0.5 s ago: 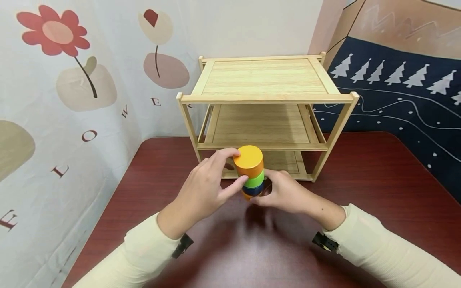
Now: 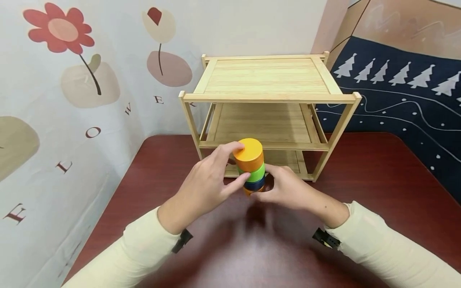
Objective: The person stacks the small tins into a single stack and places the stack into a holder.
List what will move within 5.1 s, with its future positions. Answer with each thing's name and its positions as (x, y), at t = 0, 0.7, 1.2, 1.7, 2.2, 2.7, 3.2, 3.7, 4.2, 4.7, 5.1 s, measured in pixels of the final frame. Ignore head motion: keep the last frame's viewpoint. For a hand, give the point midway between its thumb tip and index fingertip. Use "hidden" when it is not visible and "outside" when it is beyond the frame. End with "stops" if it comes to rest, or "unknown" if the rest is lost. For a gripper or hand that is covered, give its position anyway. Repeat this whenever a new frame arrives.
stack of orange, green and blue tins: (251, 167) (256, 155) (258, 143) (258, 130) (262, 116) (266, 103) (270, 85) (271, 65) (267, 50) (268, 41) (266, 41)
left hand: (238, 161) (242, 146) (244, 128) (243, 110) (248, 92) (253, 75) (258, 52) (262, 29) (260, 9) (263, 2) (263, 3)
right hand: (247, 187) (252, 178) (252, 167) (253, 155) (256, 144) (260, 132) (262, 119) (260, 103) (257, 89) (256, 78) (254, 75)

